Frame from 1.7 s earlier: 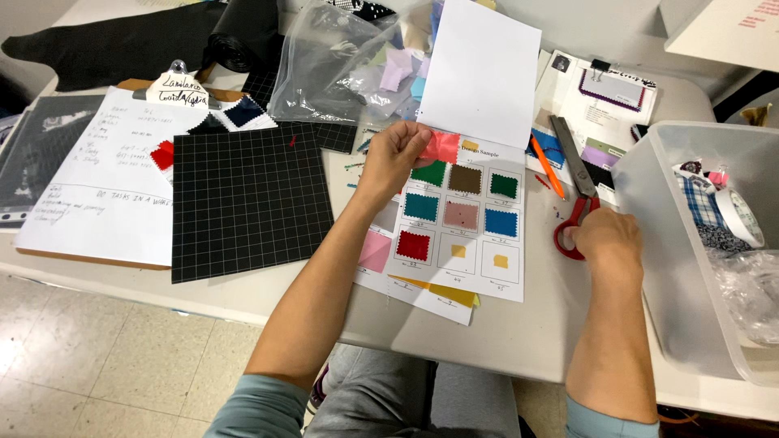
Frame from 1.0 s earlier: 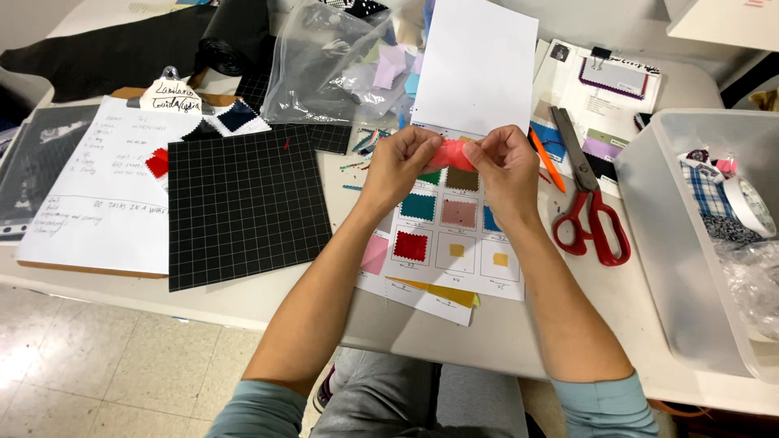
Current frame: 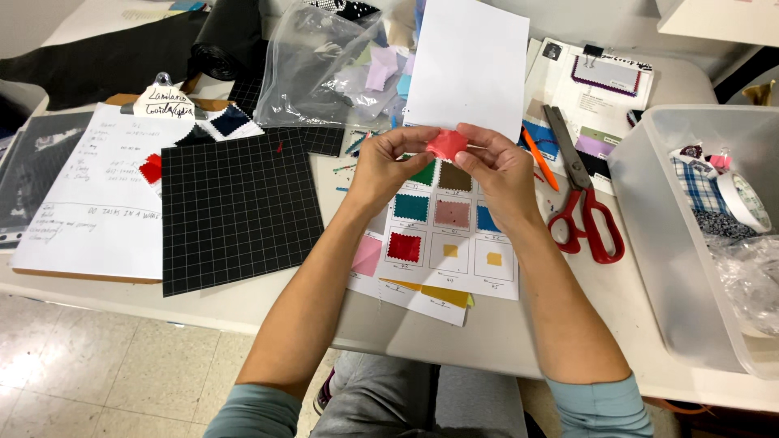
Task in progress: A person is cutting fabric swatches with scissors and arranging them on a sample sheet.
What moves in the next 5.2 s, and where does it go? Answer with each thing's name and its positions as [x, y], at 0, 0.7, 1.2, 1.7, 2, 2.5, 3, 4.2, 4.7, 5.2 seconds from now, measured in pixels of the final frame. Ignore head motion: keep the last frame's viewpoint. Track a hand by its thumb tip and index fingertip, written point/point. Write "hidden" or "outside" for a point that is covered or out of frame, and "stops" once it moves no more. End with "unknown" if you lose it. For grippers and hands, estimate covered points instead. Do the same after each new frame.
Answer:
coral pink fabric swatch: [447, 145] [444, 141] [445, 140] [444, 139] [444, 140] [445, 141] [445, 150] [293, 196] [445, 87] [529, 109]
black grid cutting mat: [240, 211] [240, 211] [240, 211] [240, 211] [240, 211] [240, 211] [240, 211] [211, 184] [319, 97] [471, 144]
left hand: [436, 155]/[436, 127] [439, 153]/[435, 123] [440, 156]/[436, 122] [429, 139]/[419, 122] [434, 142]/[423, 129] [441, 150]/[434, 129] [446, 164]/[445, 132] [140, 166]/[122, 167] [222, 80]/[200, 56] [403, 123]/[404, 115]
right hand: [455, 155]/[459, 128] [452, 164]/[461, 126] [462, 154]/[458, 129] [463, 151]/[460, 124] [461, 151]/[466, 127] [455, 157]/[463, 126] [454, 148]/[458, 135] [296, 192]/[297, 190] [463, 77]/[465, 87] [540, 101]/[539, 102]

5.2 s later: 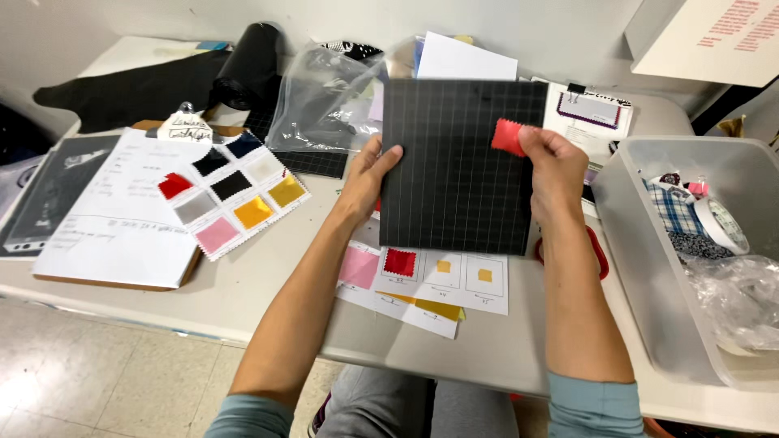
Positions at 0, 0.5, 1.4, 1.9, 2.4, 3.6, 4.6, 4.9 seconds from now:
coral pink fabric swatch: [510, 136] [458, 146] [449, 135] [449, 137] [437, 130] [430, 140] [433, 142] [422, 137]
black grid cutting mat: [460, 167] [476, 182] [471, 170] [473, 173] [470, 165] [458, 175] [457, 177] [450, 172]
left hand: [398, 147]/[399, 140] [429, 156]/[430, 143] [438, 146]/[431, 152] [434, 149]/[430, 152] [429, 141]/[423, 143] [419, 135]/[417, 152] [420, 138]/[416, 153] [406, 135]/[404, 149]
right hand: [519, 130]/[519, 130] [464, 140]/[479, 134] [450, 130]/[482, 123] [444, 134]/[488, 119] [451, 129]/[449, 121] [444, 138]/[461, 118] [449, 133]/[462, 126] [449, 137]/[443, 127]

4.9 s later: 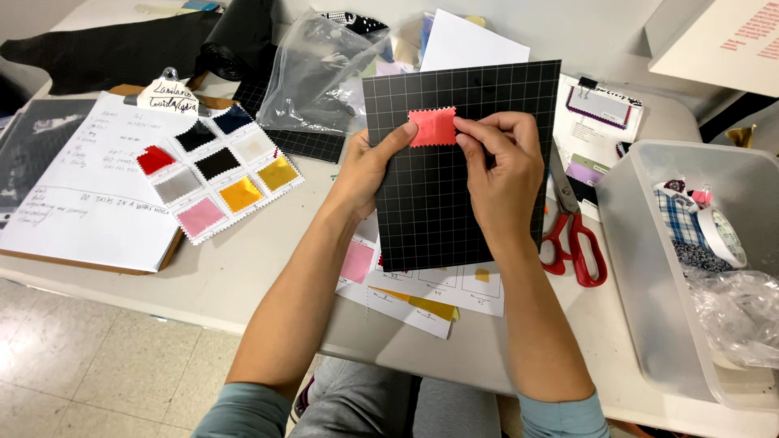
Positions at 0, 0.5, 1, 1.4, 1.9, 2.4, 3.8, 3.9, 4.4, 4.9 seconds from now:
coral pink fabric swatch: [432, 127] [425, 125] [438, 130] [442, 131] [439, 128] [438, 128] [415, 119] [411, 118] [418, 121] [409, 115]
black grid cutting mat: [460, 168] [457, 167] [469, 174] [473, 174] [466, 170] [467, 171] [451, 157] [446, 154] [449, 159] [443, 150]
left hand: [414, 123]/[411, 138] [407, 124]/[404, 138] [416, 130]/[413, 145] [434, 137]/[425, 141] [423, 158]/[415, 143] [423, 160]/[415, 141] [402, 118]/[399, 130] [397, 118]/[393, 131] [402, 120]/[398, 133] [391, 118]/[390, 130]
right hand: [463, 130]/[457, 119] [434, 155]/[423, 144] [425, 142]/[426, 124] [437, 138]/[454, 120] [442, 137]/[458, 117] [443, 138]/[458, 117] [433, 148]/[435, 119] [433, 150]/[435, 119] [432, 150]/[447, 108] [396, 173]/[398, 132]

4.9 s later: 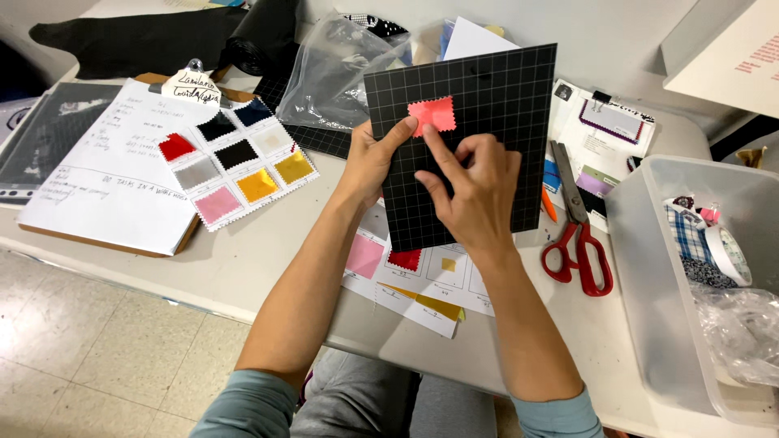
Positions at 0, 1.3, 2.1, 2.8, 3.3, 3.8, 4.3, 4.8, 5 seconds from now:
coral pink fabric swatch: [431, 116] [425, 123] [438, 129] [430, 118] [451, 143] [472, 154] [459, 155] [456, 154] [448, 145]
black grid cutting mat: [461, 152] [455, 164] [463, 173] [447, 157] [337, 173] [314, 188] stops
left hand: [412, 118]/[409, 130] [395, 106]/[404, 128] [406, 109]/[412, 135] [395, 103]/[404, 130] [288, 108]/[278, 107] [474, 157]/[465, 155] [468, 158]/[458, 147] [461, 151]/[457, 148] [452, 142]/[448, 144]
right hand: [416, 170]/[421, 130] [459, 153]/[466, 119] [429, 168]/[441, 126] [425, 119]/[450, 104] [453, 138]/[460, 135] [478, 155]/[490, 151] [560, 258]/[594, 256] [565, 251]/[586, 259] [576, 247]/[594, 248]

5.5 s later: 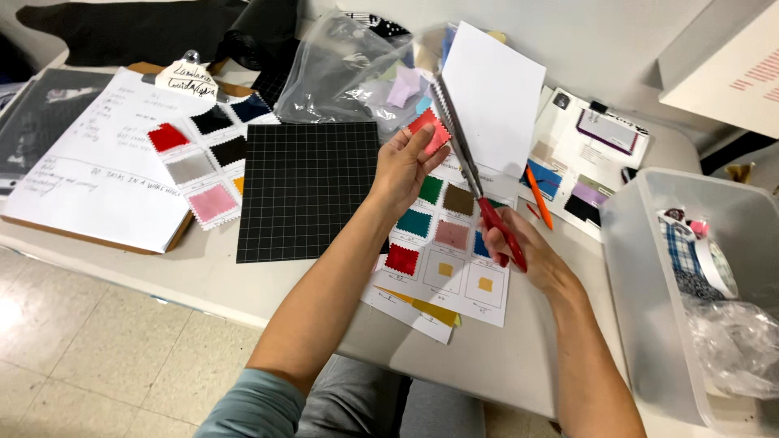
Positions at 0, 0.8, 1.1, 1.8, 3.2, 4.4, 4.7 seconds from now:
right hand: [481, 228]/[482, 231] [493, 238]/[485, 240] [491, 236]/[485, 239] [486, 240]/[484, 237] [478, 245]/[482, 242] [491, 250]/[484, 243] [495, 252]/[488, 246]

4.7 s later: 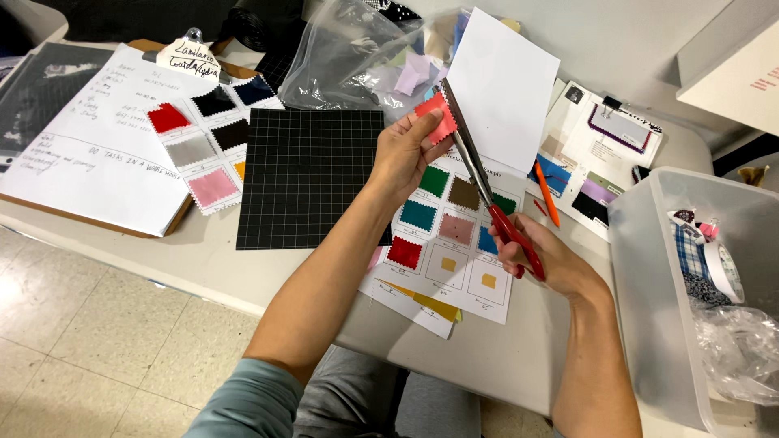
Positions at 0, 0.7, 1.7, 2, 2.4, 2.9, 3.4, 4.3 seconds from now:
right hand: [503, 248]/[495, 241] [493, 242]/[491, 238] [487, 246]/[488, 240] stops

